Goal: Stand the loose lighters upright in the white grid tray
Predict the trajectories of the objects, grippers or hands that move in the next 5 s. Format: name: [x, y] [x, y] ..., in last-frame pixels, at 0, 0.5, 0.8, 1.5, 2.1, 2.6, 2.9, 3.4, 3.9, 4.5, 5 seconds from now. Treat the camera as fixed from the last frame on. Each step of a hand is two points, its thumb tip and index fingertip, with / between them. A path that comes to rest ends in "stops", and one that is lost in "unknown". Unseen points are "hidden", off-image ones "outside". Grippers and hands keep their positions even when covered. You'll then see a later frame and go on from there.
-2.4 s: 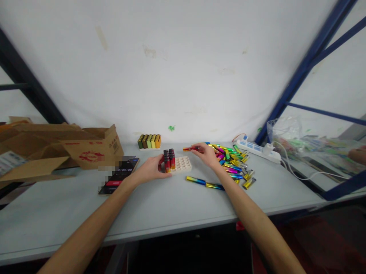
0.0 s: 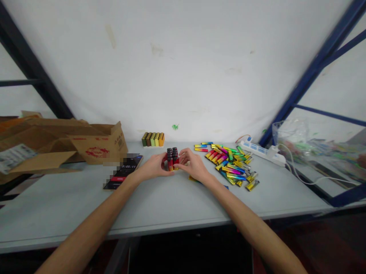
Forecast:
red and gold lighter: hidden [199, 150] [196, 149] [196, 153] [200, 152] [192, 153] [187, 154] [183, 156] [181, 152] stops
right hand: [174, 166]/[178, 156] [204, 152]/[199, 150] [199, 149]/[197, 149] [196, 145]/[194, 145] [195, 148]/[198, 157] unknown

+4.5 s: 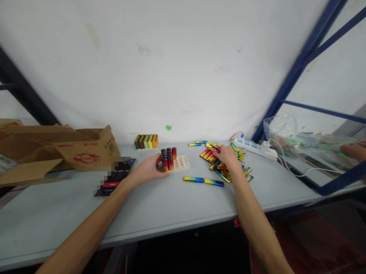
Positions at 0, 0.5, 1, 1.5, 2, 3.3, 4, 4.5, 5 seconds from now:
magenta and gold lighter: [217, 149] [214, 152] [199, 145] [197, 151] [194, 148] [180, 156] stops
red and gold lighter: hidden hidden hidden hidden hidden hidden [202, 154] [195, 156] [192, 157]
right hand: [214, 152]/[219, 150] [211, 155]/[215, 151] [196, 147]/[196, 144] [189, 147]/[196, 157] [189, 148]/[191, 151] [178, 157]/[179, 153] [199, 150]/[200, 150] [195, 157]/[192, 158] [192, 159]/[192, 158]

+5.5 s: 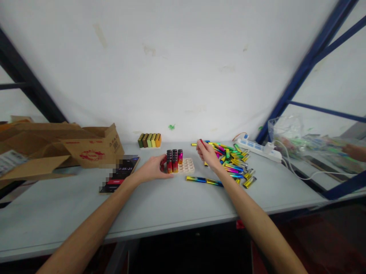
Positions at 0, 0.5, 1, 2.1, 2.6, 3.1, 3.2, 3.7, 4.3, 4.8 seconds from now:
red and gold lighter: [202, 143] [198, 151] [187, 155] [181, 159] [181, 159] [181, 159] [181, 159] [181, 159] hidden hidden
red and gold lighter: hidden hidden hidden [206, 157] [199, 150] [202, 150] [201, 150] [195, 146] [183, 158] [182, 160]
right hand: [197, 141]/[197, 149] [191, 148]/[197, 157] [185, 153]/[185, 153] [202, 151]/[202, 150] [195, 150]/[195, 153] [195, 146]/[202, 155] [195, 148]/[201, 156] [191, 148]/[189, 147] [182, 161]/[184, 155] [182, 163]/[185, 159]

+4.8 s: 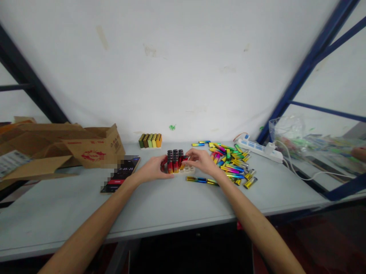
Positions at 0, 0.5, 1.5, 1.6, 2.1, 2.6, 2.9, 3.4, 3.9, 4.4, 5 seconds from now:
red and gold lighter: hidden hidden [197, 148] [197, 146] [200, 151] [189, 156] [185, 161] [183, 163] stops
right hand: [182, 163]/[186, 160] [189, 155]/[192, 153] [193, 148]/[194, 148] [193, 146]/[193, 149] [193, 149]/[200, 157] [187, 153]/[187, 154] [184, 161]/[185, 157] [181, 166]/[184, 161] [178, 169]/[185, 163] [213, 155]/[216, 153] [213, 157]/[215, 152]

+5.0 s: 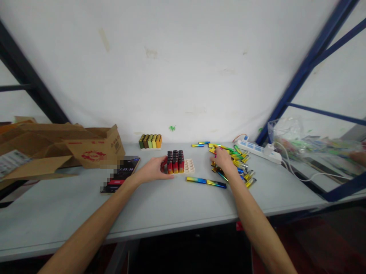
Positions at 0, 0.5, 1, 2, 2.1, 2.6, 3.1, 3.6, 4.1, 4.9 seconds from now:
magenta and gold lighter: [216, 153] [198, 157] [202, 148] [201, 149] [200, 149] [189, 155] [187, 155] stops
red and gold lighter: hidden hidden hidden hidden hidden hidden hidden [213, 151] [204, 148] [198, 147]
right hand: [212, 158]/[214, 153] [196, 160]/[197, 161] [195, 146]/[198, 156] [201, 141]/[198, 153] [200, 141]/[193, 150] [189, 152]/[190, 149] [186, 157]/[185, 155] [214, 154]/[210, 153] [202, 148]/[199, 145] [193, 148]/[193, 151]

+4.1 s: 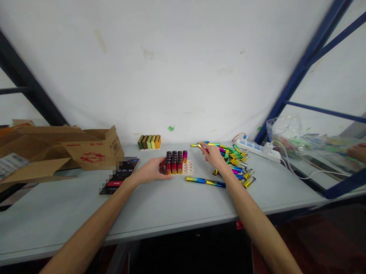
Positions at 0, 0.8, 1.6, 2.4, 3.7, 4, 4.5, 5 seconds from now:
red and gold lighter: [203, 148] [197, 147] [200, 150] [187, 156] [185, 159] stops
red and gold lighter: hidden hidden hidden hidden [218, 150] [209, 145] [195, 153] [202, 150]
right hand: [200, 147]/[198, 145] [192, 148]/[192, 151] [199, 143]/[199, 154] [187, 153]/[190, 151] [217, 149]/[216, 149] [205, 146]/[205, 142] [194, 146]/[192, 147] [200, 144]/[201, 153]

